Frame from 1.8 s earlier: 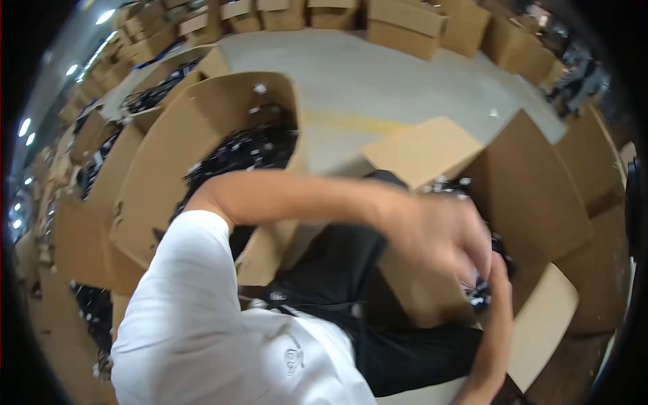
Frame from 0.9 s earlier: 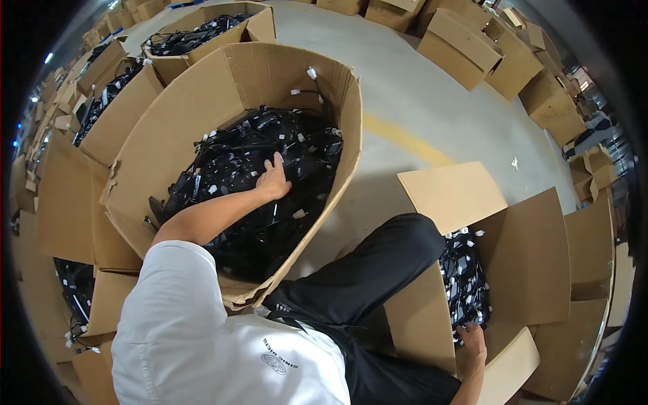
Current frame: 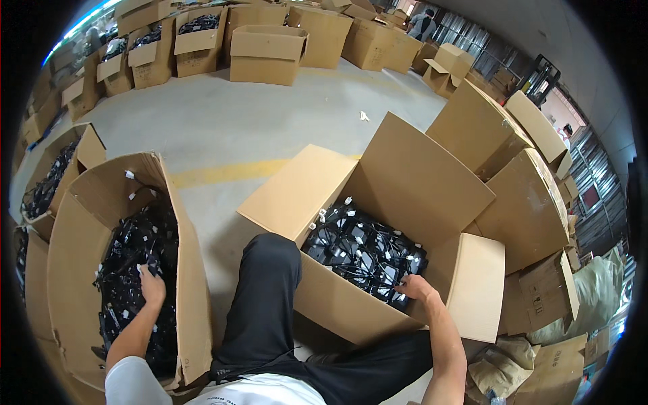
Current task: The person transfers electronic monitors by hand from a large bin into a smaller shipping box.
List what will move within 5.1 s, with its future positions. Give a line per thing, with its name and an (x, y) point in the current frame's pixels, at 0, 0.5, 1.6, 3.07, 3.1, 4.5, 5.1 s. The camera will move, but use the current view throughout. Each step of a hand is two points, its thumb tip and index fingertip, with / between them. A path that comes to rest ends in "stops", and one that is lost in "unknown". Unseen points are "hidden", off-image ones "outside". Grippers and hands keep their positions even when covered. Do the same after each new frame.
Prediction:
pair of black monitors with cables: hidden hidden (129, 153) (422, 214) (423, 218) (341, 291) hidden
left hand: (156, 275)/(147, 267) (164, 276)/(152, 272) (122, 155)/(126, 135) (414, 214)/(413, 215) (419, 212)/(417, 214) (369, 209)/(354, 194) (368, 213)/(354, 198)
right hand: (395, 288)/(402, 285) (392, 287)/(399, 282) (399, 278)/(403, 277) (459, 232)/(430, 238) (474, 233)/(444, 232) (340, 273)/(337, 281) (362, 298)/(362, 294)

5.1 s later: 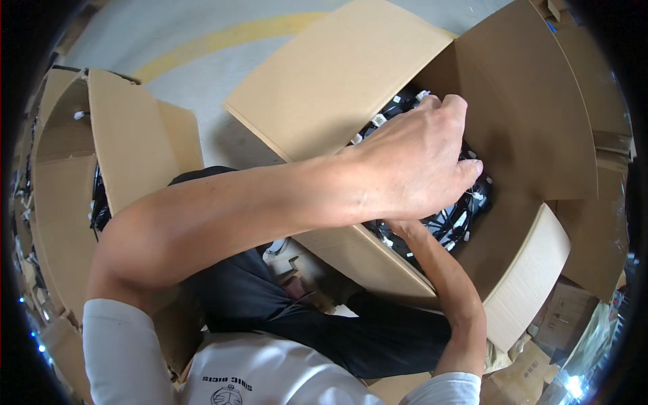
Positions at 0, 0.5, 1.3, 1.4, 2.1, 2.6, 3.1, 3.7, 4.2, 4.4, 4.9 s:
pair of black monitors with cables: hidden hidden (434, 246) (446, 256) hidden hidden hidden hidden hidden hidden hidden
black monitor with cable: hidden hidden hidden hidden (31, 286) (60, 338) (81, 260) (572, 228) (514, 245) (515, 240) (501, 238)
black monitor with cable: hidden hidden hidden hidden (127, 208) (166, 148) (193, 99) (206, 123) (217, 142) (223, 133) (234, 116)
left hand: (468, 166)/(444, 114) (345, 177)/(356, 143) (110, 226)/(110, 229) (127, 216)/(126, 226) unknown
right hand: (401, 232)/(403, 222) (398, 207)/(396, 203) (411, 229)/(422, 220) (425, 241)/(435, 232) (420, 225)/(426, 219) (97, 349)/(47, 251) (86, 305)/(76, 203) (578, 247)/(567, 188) (514, 252)/(509, 233) (517, 247)/(512, 229) (503, 246)/(497, 229)

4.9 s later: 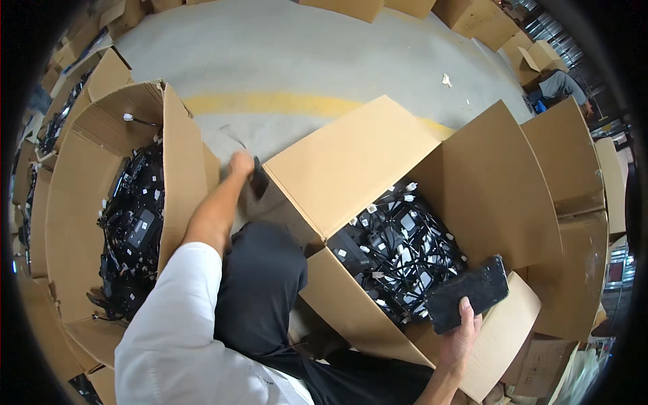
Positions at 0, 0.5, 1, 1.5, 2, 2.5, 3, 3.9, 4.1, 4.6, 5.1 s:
black monitor with cable: (467, 295) (476, 299) (544, 280) (498, 234) (453, 253) (455, 265) (457, 281) (378, 295) (372, 287) hidden hidden
black monitor with cable: (257, 177) (352, 51) (435, 224) (457, 241) (429, 241) (442, 283) (443, 293) (373, 300) (367, 291) hidden hidden
left hand: (247, 157)/(247, 159) (333, 12)/(348, 16) (451, 168)/(451, 183) (468, 197)/(481, 200) (465, 236)/(487, 240) (473, 256)/(464, 236) (467, 244)/(463, 248) (444, 255)/(445, 224) (432, 247)/(433, 212) (147, 134)/(153, 139) (175, 241)/(165, 233)
right hand: (468, 299)/(464, 289) (476, 303)/(472, 291) (521, 284)/(545, 273) (482, 260)/(523, 246) (443, 272)/(489, 256) (469, 286)/(483, 269) (472, 306)/(491, 295) (384, 307)/(389, 309) (371, 306)/(379, 307) (439, 292)/(439, 302) (434, 293)/(437, 301)

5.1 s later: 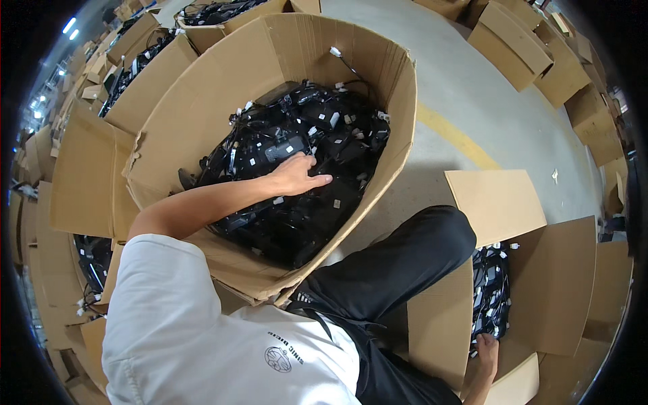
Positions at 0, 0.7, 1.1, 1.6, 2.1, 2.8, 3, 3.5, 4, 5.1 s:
black monitor with cable: (283, 151) (292, 92) (373, 163) (423, 157) (419, 161) (537, 227) (557, 276) (558, 336) (559, 332) (450, 348)
black monitor with cable: hidden (298, 141) (349, 217) (360, 185) (350, 219) (534, 203) (568, 255) (561, 327) (564, 326) hidden
left hand: (327, 177)/(312, 165) (281, 96)/(305, 106) (365, 162)/(386, 175) (393, 175)/(405, 170) (338, 234)/(344, 205) (520, 239)/(514, 207) (543, 300)/(553, 256) (570, 297)/(565, 298) (501, 349)/(501, 344) (483, 270)/(487, 252)
right hand: (481, 336)/(478, 344) (489, 324)/(492, 321) (409, 238)/(493, 155) (425, 209)/(461, 181) (428, 182)/(447, 186) (451, 306)/(502, 272) (570, 348)/(592, 345) (575, 350)/(566, 352) (562, 354)/(558, 343) (467, 342)/(473, 340)

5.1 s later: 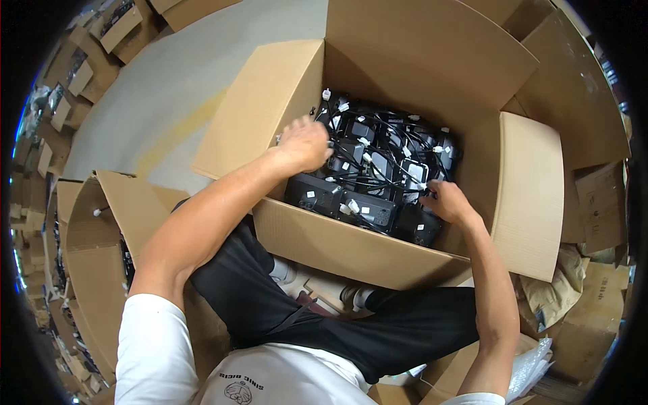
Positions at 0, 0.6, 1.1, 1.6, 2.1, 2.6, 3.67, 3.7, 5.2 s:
black monitor with cable: hidden hidden hidden (159, 285) (154, 260) (149, 210) (318, 71) (282, 100) (383, 64)
black monitor with cable: hidden hidden hidden hidden hidden (113, 307) (96, 169) (122, 160) (388, 72)
left hand: (330, 153)/(314, 138) (303, 198)/(294, 193) (313, 164)/(312, 144) (149, 280)/(146, 284) (147, 283)/(143, 281) (99, 304)/(103, 267) (50, 183)/(62, 173) (64, 156)/(81, 148) (309, 45)/(364, 71)
right hand: (424, 201)/(430, 189) (423, 204)/(427, 186) (416, 208)/(418, 192) (425, 200)/(429, 192) (398, 190)/(403, 184) (108, 294)/(110, 264) (385, 128)/(402, 84) (350, 153)/(352, 107) (417, 67)/(395, 66)

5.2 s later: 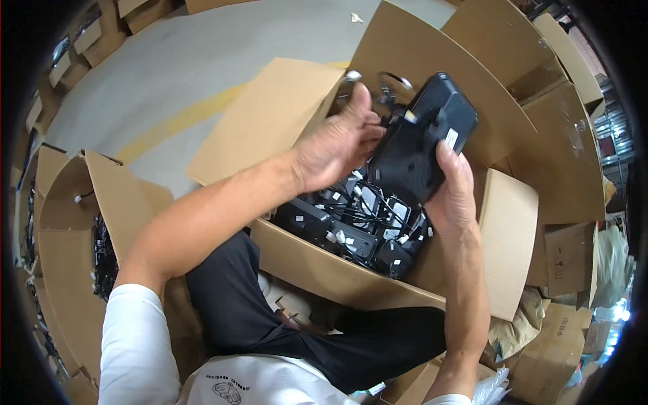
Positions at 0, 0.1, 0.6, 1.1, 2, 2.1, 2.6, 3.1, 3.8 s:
black monitor with cable: (427, 140) (408, 137) (341, 134) (348, 131) (330, 138) stops
black monitor with cable: (416, 134) (394, 134) (340, 140) (347, 136) hidden hidden hidden hidden hidden
left hand: (354, 88)/(390, 122) (329, 58)/(358, 85) (306, 118)/(281, 111) (310, 170)/(286, 141) (110, 278)/(113, 283) (131, 280)/(130, 282) (141, 280)/(126, 253) (134, 299)/(125, 280) (89, 296)/(68, 292)
right hand: (446, 141)/(421, 126) (429, 141)/(413, 131) (347, 128)/(345, 134) (350, 126)/(363, 142) (383, 206)/(390, 203) (395, 209)/(399, 205) (387, 213)/(391, 211) (380, 211)/(387, 211) (106, 321)/(112, 249)

